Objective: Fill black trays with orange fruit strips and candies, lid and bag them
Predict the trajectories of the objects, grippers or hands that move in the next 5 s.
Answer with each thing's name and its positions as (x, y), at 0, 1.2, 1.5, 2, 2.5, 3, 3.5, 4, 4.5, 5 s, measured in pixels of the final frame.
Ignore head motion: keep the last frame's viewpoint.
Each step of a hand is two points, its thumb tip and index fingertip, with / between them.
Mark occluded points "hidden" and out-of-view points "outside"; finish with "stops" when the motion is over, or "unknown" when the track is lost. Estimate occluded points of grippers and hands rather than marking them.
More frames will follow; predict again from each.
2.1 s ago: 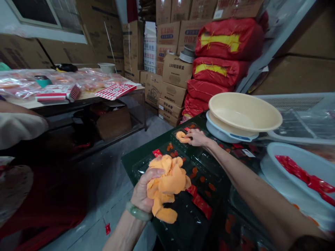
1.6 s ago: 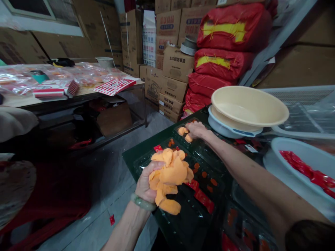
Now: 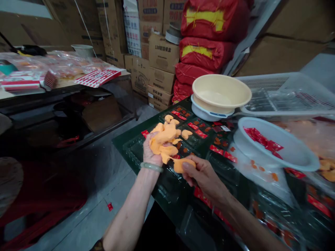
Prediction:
bunch of orange fruit strips: (164, 139) (161, 150) (112, 146) (109, 154) (109, 156) (109, 158) (99, 161) (95, 162) (96, 165) (90, 167)
orange fruit strip: (183, 165) hidden hidden (193, 139) stops
orange fruit strip: hidden hidden (150, 135) (144, 140) (140, 143) (136, 146) stops
orange fruit strip: hidden hidden hidden hidden (131, 154) (147, 151) (143, 149) (145, 146) (141, 146) (140, 148)
left hand: (157, 131)/(158, 129) (158, 139)/(161, 135) (105, 133)/(114, 125) (99, 144)/(107, 138) unknown
right hand: (182, 163)/(184, 172) (169, 146)/(164, 143) (158, 134)/(155, 137) (136, 141)/(136, 142) (132, 156)/(140, 155) (150, 140)/(155, 135) (144, 142)/(147, 143) (148, 146)/(150, 146) (138, 150)/(142, 154) (143, 144)/(139, 143)

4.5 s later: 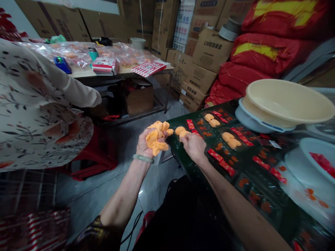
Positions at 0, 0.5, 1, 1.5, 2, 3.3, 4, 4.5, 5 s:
bunch of orange fruit strips: (158, 137) (154, 137) (170, 147) (203, 174) (193, 165) (194, 178) (177, 169) (202, 171) (214, 172)
orange fruit strip: hidden hidden hidden (227, 170) (254, 158) hidden (201, 162) stops
orange fruit strip: hidden hidden hidden hidden hidden (214, 171) (207, 166) (208, 168) (208, 170)
orange fruit strip: hidden hidden hidden hidden hidden hidden hidden (214, 192) (261, 163)
left hand: (154, 130)/(159, 123) (152, 130)/(157, 123) (170, 138)/(178, 131) (201, 163)/(213, 156) (192, 156)/(202, 149) (194, 167)/(204, 162) (176, 158)/(183, 154) (203, 160)/(208, 159) (218, 161)/(221, 159)
right hand: (182, 137)/(183, 142) (188, 133)/(183, 132) (199, 137)/(194, 131) (230, 167)/(228, 163) (263, 160)/(266, 155) (217, 177)/(212, 162) (206, 171)/(209, 178) (238, 202)/(240, 205) (270, 174)/(266, 174)

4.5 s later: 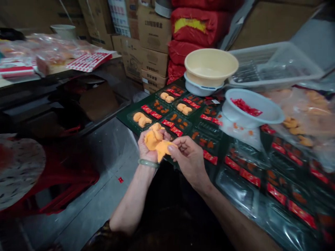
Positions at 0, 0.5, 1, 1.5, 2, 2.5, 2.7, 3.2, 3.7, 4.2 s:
bunch of orange fruit strips: (154, 139) (164, 136) (185, 132) (175, 131) (165, 131) (179, 145) (194, 162) (183, 159) (169, 164) (181, 170)
orange fruit strip: (164, 149) (205, 119) (204, 126) stops
orange fruit strip: hidden hidden (194, 138) (225, 126) (207, 126) (213, 130) (215, 131) stops
orange fruit strip: hidden hidden hidden hidden hidden hidden (203, 172) (196, 174) (186, 163) (194, 171)
left hand: (152, 130)/(156, 128) (165, 127)/(166, 124) (194, 126)/(182, 126) (177, 125)/(176, 124) (166, 126)/(164, 124) (184, 140)/(177, 136) (207, 159)/(198, 154) (193, 155)/(184, 152) (175, 158)/(171, 156) (187, 161)/(185, 157)
right hand: (171, 146)/(175, 147) (209, 123)/(207, 125) (189, 139)/(195, 133) (229, 125)/(230, 119) (207, 128)/(211, 132) (202, 134)/(200, 129) (204, 156)/(201, 160) (208, 172)/(206, 172) (188, 154)/(192, 154) (212, 171)/(214, 169)

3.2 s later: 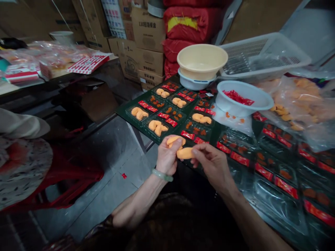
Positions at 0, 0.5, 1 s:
bunch of orange fruit strips: (174, 142) (162, 147) (173, 152)
left hand: (182, 137)/(175, 137) (166, 140)/(164, 141) (177, 143)/(176, 141)
right hand: (194, 149)/(194, 151) (181, 141)/(185, 141) (199, 150)/(201, 149)

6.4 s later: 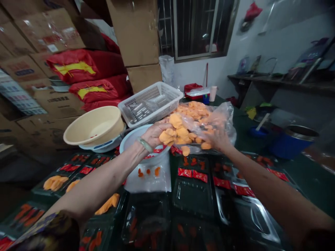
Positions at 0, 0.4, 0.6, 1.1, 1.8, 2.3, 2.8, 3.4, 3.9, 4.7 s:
right hand: (206, 144)/(204, 134) (163, 210)/(170, 184) outside outside outside unknown

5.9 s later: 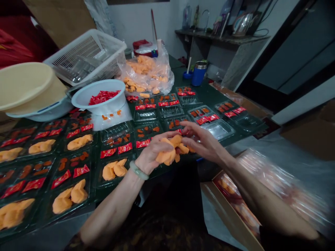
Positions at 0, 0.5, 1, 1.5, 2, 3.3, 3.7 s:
bunch of orange fruit strips: (170, 151) (173, 151) (185, 139) (189, 143) (189, 134) (203, 136) (213, 132)
orange fruit strip: hidden hidden hidden (223, 126) (216, 130) stops
left hand: (175, 148)/(180, 134) (176, 143)/(183, 135) (186, 124)/(187, 128) (191, 129)/(191, 130) (189, 127)/(191, 121) (209, 137)/(203, 129) (217, 134)/(212, 129)
right hand: (182, 139)/(178, 128) (222, 127)/(222, 130) (201, 137)/(202, 127) (230, 125)/(231, 119) (213, 121)/(212, 118) (250, 119)/(247, 119) (237, 119)/(233, 111)

